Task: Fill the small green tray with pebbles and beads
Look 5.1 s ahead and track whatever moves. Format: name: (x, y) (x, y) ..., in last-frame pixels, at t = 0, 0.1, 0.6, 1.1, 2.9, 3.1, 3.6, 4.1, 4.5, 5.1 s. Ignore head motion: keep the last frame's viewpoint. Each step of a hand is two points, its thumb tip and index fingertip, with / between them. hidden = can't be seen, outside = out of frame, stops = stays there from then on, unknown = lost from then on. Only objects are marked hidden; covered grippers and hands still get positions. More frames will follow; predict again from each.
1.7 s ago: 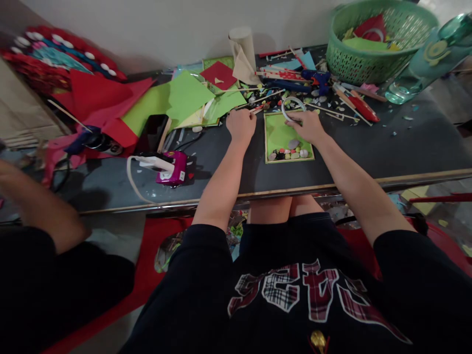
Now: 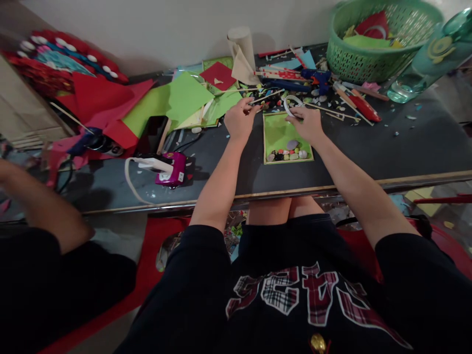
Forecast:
white tape roll: (294, 106) (294, 108) (289, 112) (292, 114) (330, 105) stops
small piece of white tape: hidden hidden hidden hidden (288, 113) (288, 112) (290, 112) (289, 112) (301, 102) hidden
left hand: (258, 104)/(254, 99) (255, 113)/(253, 106) (222, 158)/(223, 151) (290, 115)/(288, 112) (285, 119)/(287, 113) (286, 118)/(287, 113) (283, 116)/(288, 112) (284, 115)/(287, 109) (274, 112)/(270, 104) (262, 123)/(268, 119)
right hand: (286, 120)/(283, 114) (286, 120)/(283, 115) (285, 122)/(281, 117) (284, 120)/(285, 125) (287, 111)/(289, 111) (286, 112)/(289, 113) (291, 112)/(291, 114) (287, 113)/(290, 114) (299, 102)/(300, 104) (285, 105)/(284, 91)

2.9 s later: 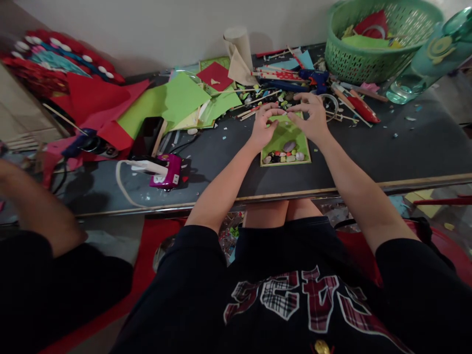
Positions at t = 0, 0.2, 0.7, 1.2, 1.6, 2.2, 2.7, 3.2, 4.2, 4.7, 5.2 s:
small piece of white tape: (285, 113) (286, 112) (288, 112) (287, 113) (299, 102) hidden hidden hidden (289, 93) (295, 80) (297, 77)
left hand: (283, 120)/(285, 113) (283, 119)/(285, 114) (281, 116)/(285, 112) (281, 116)/(284, 109) (271, 113)/(267, 105) (260, 124)/(266, 120) (259, 123)/(265, 117) (261, 123)/(266, 120) (282, 115)/(282, 108) stops
right hand: (285, 112)/(287, 111) (283, 113)/(287, 114) (288, 113)/(288, 115) (285, 113)/(288, 115) (297, 102)/(298, 105) (283, 105)/(281, 91) (275, 100)/(283, 83) (273, 100)/(283, 83) (277, 117)/(285, 96) (279, 116)/(295, 82) (282, 115)/(293, 79)

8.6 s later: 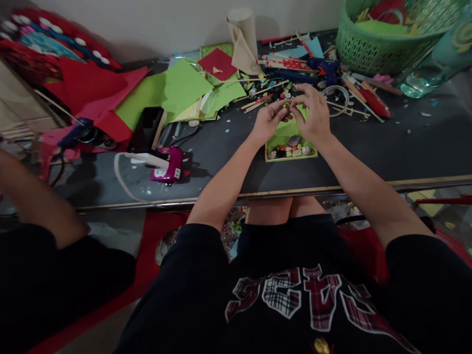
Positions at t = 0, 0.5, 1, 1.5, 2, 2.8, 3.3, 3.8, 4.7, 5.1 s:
small yellow-green pebble: (287, 106) (286, 105) (284, 104) (286, 106) (288, 108) (290, 110) (278, 101) (276, 99) (286, 107) (287, 107)
left hand: (289, 108)/(296, 102) (284, 106)/(294, 101) (286, 108)/(290, 97) (287, 111)/(293, 102) (286, 112)/(294, 104) (290, 111)/(296, 105) (278, 100)/(286, 97) (274, 98)/(282, 93) (289, 108)/(295, 105) (291, 110)/(295, 108)
right hand: (289, 108)/(289, 93) (295, 105)/(286, 95) (291, 103)/(289, 105) (289, 108)/(289, 108) (289, 108)/(289, 110) (294, 101)/(288, 89) (284, 117)/(275, 101) (284, 115)/(276, 102) (283, 118)/(283, 96) (282, 119)/(282, 100)

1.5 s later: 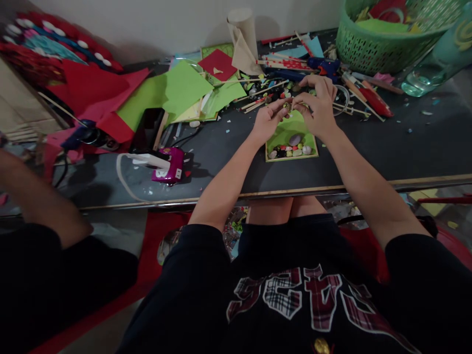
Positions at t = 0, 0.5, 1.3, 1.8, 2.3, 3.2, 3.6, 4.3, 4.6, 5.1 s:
small yellow-green pebble: (287, 106) (288, 108) (291, 110) (278, 101) (276, 99) (287, 107) stops
left hand: (287, 110)/(293, 102) (287, 112)/(294, 104) (290, 111)/(296, 105) (279, 100)/(287, 97) (274, 98)/(282, 93) (289, 108)/(295, 105) stops
right hand: (289, 108)/(289, 108) (290, 108)/(290, 110) (295, 101)/(289, 89) (284, 117)/(276, 101) (284, 114)/(277, 102) (283, 118)/(283, 96) (283, 119)/(283, 100) (283, 118)/(284, 99) (283, 119)/(284, 100) (282, 117)/(283, 103)

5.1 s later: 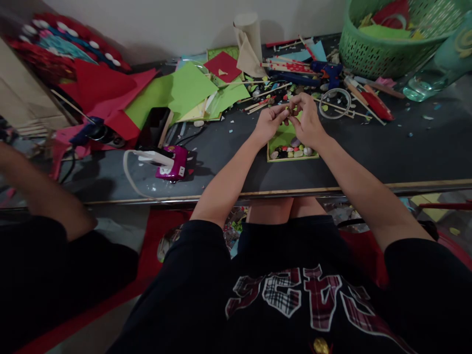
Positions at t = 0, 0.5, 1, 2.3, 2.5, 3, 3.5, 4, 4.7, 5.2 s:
small yellow-green pebble: (289, 109) (289, 110) (288, 110) (288, 143) stops
left hand: (294, 108)/(297, 110) (292, 109)/(298, 114) (291, 107)/(297, 109) (287, 145)/(290, 142) (287, 143)/(289, 141) (289, 146)/(287, 145) (286, 143)/(285, 144) (289, 145)/(286, 141) (288, 144)/(282, 139) (286, 127)/(285, 131)
right hand: (284, 119)/(286, 105) (283, 121)/(285, 106) (283, 121)/(289, 105) (298, 102)/(304, 92) (298, 102)/(303, 93) (298, 104)/(302, 95) (295, 104)/(300, 95) (295, 104)/(300, 95) (291, 111)/(293, 100) (316, 91)/(318, 94)

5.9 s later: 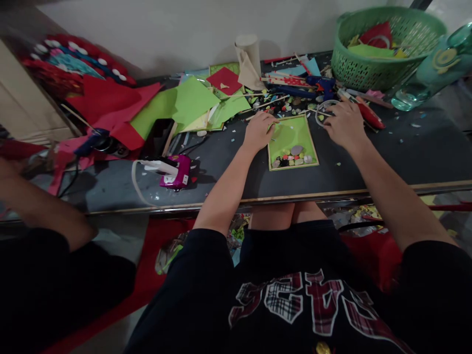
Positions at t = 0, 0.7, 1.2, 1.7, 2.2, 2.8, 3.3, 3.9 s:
white tape roll: (327, 113) (288, 107) (298, 119) (294, 114) (296, 110) (298, 118) (297, 118) (317, 97)
left hand: (278, 124)/(280, 124) (288, 125)/(284, 100) (292, 125)/(292, 114) (291, 123)/(289, 109) (292, 125)/(288, 122) (290, 126)/(290, 125) (287, 126)/(288, 123) (280, 120)/(281, 119)
right hand: (317, 122)/(324, 127) (289, 122)/(282, 117) (291, 121)/(287, 123) (294, 117)/(290, 122) (287, 122)/(289, 123) (287, 121)/(293, 126) (287, 115)/(290, 122) (315, 93)/(317, 103)

